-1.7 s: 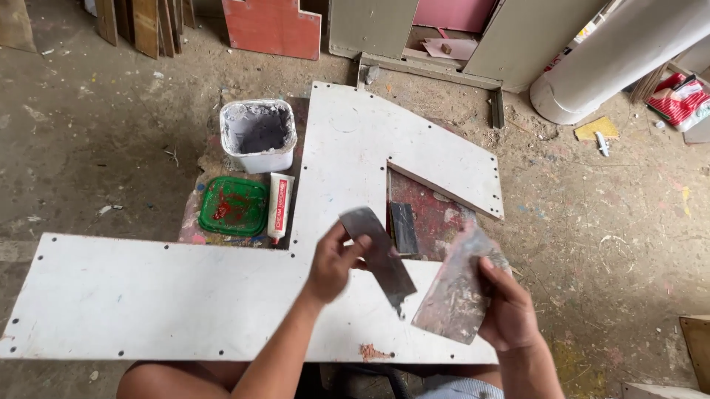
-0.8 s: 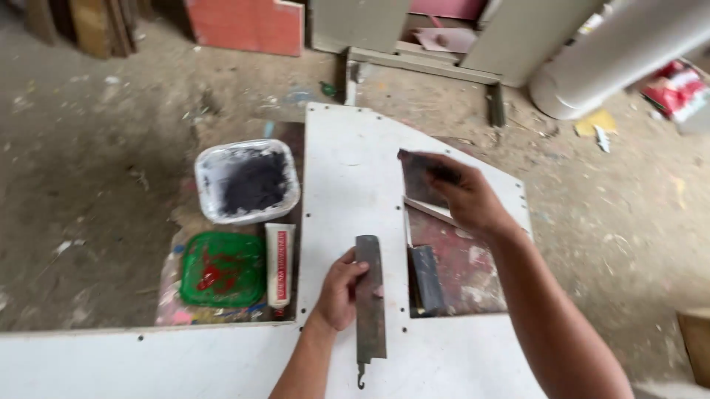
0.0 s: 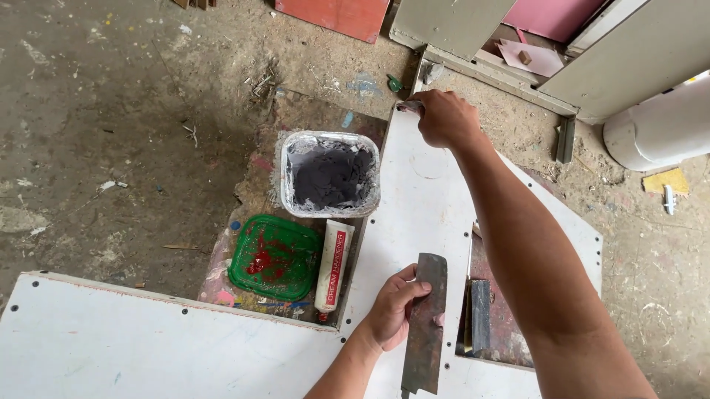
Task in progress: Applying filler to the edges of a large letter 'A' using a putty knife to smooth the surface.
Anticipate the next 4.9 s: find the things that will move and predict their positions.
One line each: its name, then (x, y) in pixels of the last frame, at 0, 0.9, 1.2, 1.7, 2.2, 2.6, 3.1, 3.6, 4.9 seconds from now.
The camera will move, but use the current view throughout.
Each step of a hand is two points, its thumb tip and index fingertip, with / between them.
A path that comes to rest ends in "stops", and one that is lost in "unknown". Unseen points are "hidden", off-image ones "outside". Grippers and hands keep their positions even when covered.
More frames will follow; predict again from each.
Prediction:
wide rectangular metal putty scraper: (410, 106) (409, 107) (406, 106) (401, 113) (425, 108) (420, 108) (418, 119) (425, 107) (418, 118)
right hand: (426, 107)/(410, 101) (421, 108)/(401, 106) (420, 107)/(402, 99) (417, 118)/(395, 109) (437, 110)/(421, 103) (430, 109)/(417, 102) (439, 134)/(413, 110) (434, 108)/(419, 103) (431, 121)/(411, 107)

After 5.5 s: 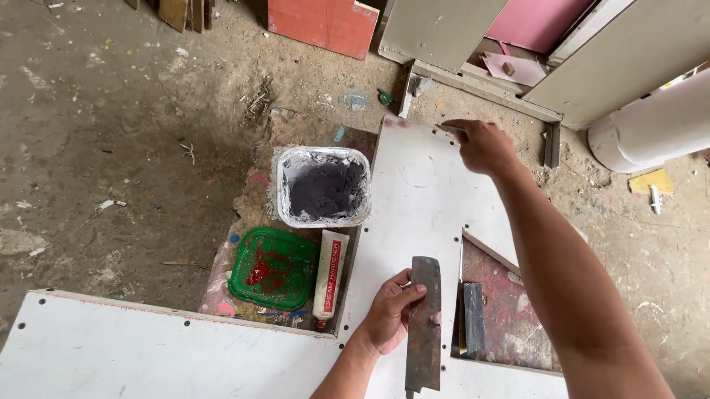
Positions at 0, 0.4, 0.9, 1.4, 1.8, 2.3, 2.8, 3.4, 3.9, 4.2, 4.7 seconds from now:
long narrow metal blade with hooked end: (424, 325) (424, 325) (423, 324) (423, 324) (422, 323) (428, 321) (442, 325) (470, 370) outside (472, 373) (467, 369)
wide rectangular metal putty scraper: (449, 130) (443, 133) (438, 140) (436, 142) (454, 131) (447, 149) (503, 314) outside outside (589, 398) outside
left hand: (425, 289)/(431, 281) (426, 288)/(430, 281) (425, 288)/(429, 282) (425, 288)/(430, 281) (423, 287)/(427, 281) (426, 287)/(429, 280) (429, 285)/(424, 291) (444, 337)/(437, 348) outside (444, 365)/(437, 342) (451, 375)/(446, 369)
right hand: (459, 130)/(443, 124) (453, 133)/(438, 126) (451, 151)/(431, 128) (452, 155)/(431, 132) (465, 134)/(460, 139) (447, 140)/(446, 149) (529, 296)/(505, 268) outside/(508, 374) outside/(496, 396) (612, 376)/(586, 362) outside/(571, 388)

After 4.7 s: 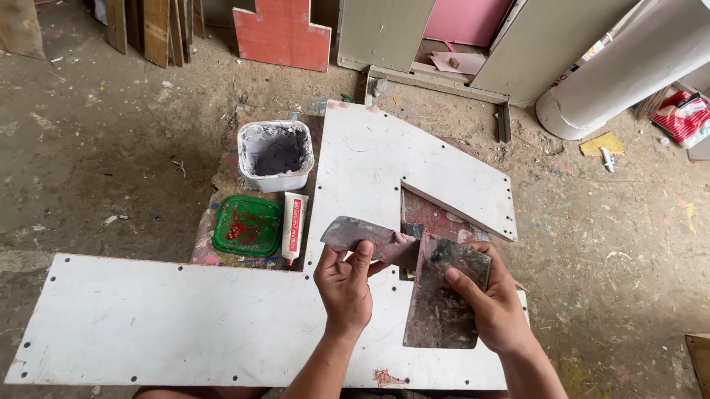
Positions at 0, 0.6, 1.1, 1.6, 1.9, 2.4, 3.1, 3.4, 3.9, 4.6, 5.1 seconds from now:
long narrow metal blade with hooked end: (377, 242) (408, 254) (383, 228) (384, 229) (382, 224) (381, 223) (381, 223) (381, 224) (383, 228) stops
wide rectangular metal putty scraper: (446, 293) (449, 295) (460, 186) (401, 114) (395, 113) (390, 117) (391, 114) (395, 115) (462, 146) (449, 148) (459, 148)
left hand: (365, 246)/(364, 246) (408, 270)/(404, 257) (367, 204)/(365, 205) (368, 205)/(368, 205) (368, 200)/(368, 203) (369, 199)/(368, 202) (369, 199)/(369, 202) (369, 197)/(368, 201) (371, 205)/(370, 205) stops
right hand: (452, 274)/(461, 254) (453, 269)/(455, 248) (457, 179)/(459, 161) (404, 117)/(396, 110) (402, 113)/(394, 111) (398, 121)/(388, 117) (398, 118)/(390, 114) (400, 116)/(390, 115) (462, 149)/(455, 144) (456, 155)/(447, 147) (466, 153)/(457, 148)

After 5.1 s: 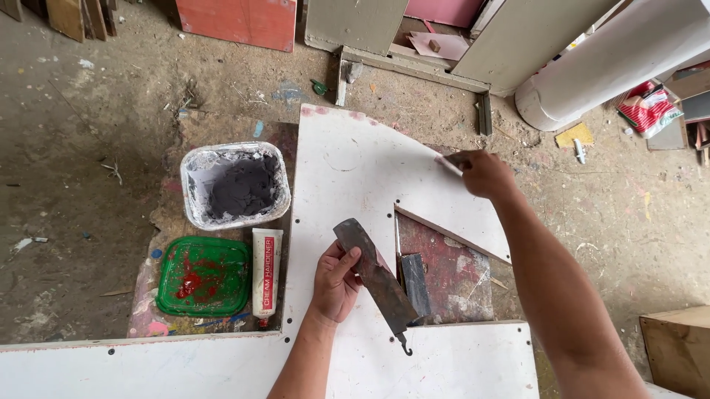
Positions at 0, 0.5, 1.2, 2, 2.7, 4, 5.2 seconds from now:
long narrow metal blade with hooked end: (375, 276) (376, 277) (375, 275) (375, 275) (378, 274) (447, 351) (460, 371)
wide rectangular metal putty scraper: (455, 162) (438, 165) (448, 158) (458, 153) (486, 179) outside outside
left hand: (359, 247)/(359, 242) (360, 245)/(358, 243) (359, 246)/(358, 243) (360, 246)/(358, 245) (362, 245)/(359, 244) (418, 341)/(413, 325) (463, 389)/(451, 356)
right hand: (463, 169)/(452, 161) (442, 170)/(434, 165) (456, 164)/(446, 153) (462, 154)/(444, 148) (485, 180)/(469, 172) (569, 393)/outside outside/(529, 388)

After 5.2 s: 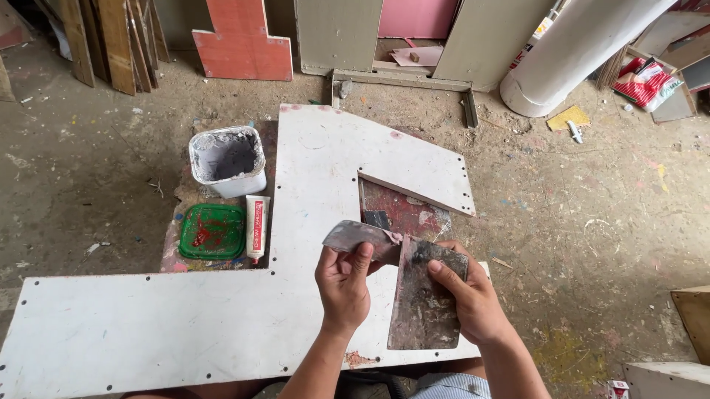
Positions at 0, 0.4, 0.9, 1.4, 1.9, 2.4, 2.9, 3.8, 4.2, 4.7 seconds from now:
long narrow metal blade with hooked end: (366, 241) (399, 258) (342, 244) (344, 243) (351, 241) (350, 240) (349, 240) (339, 247) stops
wide rectangular metal putty scraper: (427, 295) (441, 289) (540, 207) (379, 127) (344, 106) (340, 103) (333, 109) (495, 167) (475, 159) (469, 161)
left hand: (366, 249)/(361, 234) (394, 265)/(399, 253) (338, 220)/(345, 213) (340, 217)/(343, 212) (345, 217)/(347, 213) (345, 216)/(348, 212) (344, 216)/(349, 211) (338, 223)/(344, 217) stops
right hand: (433, 264)/(432, 261) (446, 258)/(444, 258) (555, 208)/(550, 202) (372, 121)/(375, 128) (349, 106)/(354, 111) (345, 104)/(351, 110) (338, 109)/(341, 119) (489, 169)/(481, 157) (480, 161)/(465, 154) (477, 165)/(463, 159)

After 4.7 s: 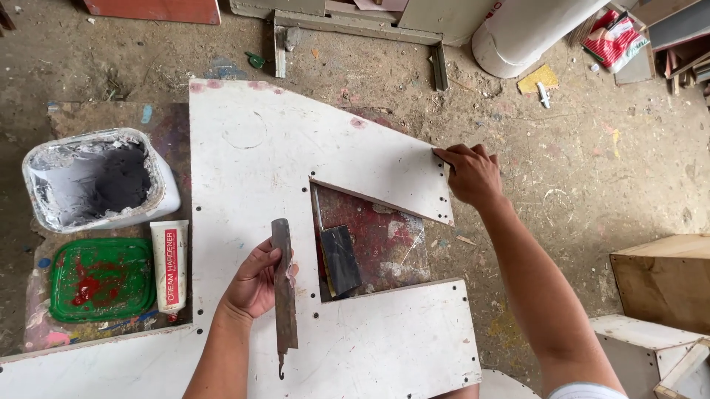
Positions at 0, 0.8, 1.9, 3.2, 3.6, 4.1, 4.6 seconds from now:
long narrow metal blade with hooked end: (284, 285) (285, 285) (285, 285) (344, 292) (399, 335) (373, 326) (369, 331)
wide rectangular metal putty scraper: (444, 157) (443, 153) (450, 155) (470, 295) (438, 341) (459, 355) (425, 379)
left hand: (279, 254)/(285, 245) (280, 253)/(286, 244) (280, 253)/(286, 243) (325, 264)/(324, 261) (379, 302)/(366, 324) (347, 319)/(345, 309) (380, 350)/(378, 322)
right hand: (454, 164)/(436, 152) (458, 158)/(436, 148) (458, 165)/(435, 155) (486, 300)/(488, 286) (457, 340)/(423, 320) (487, 340)/(469, 314) (441, 349)/(434, 328)

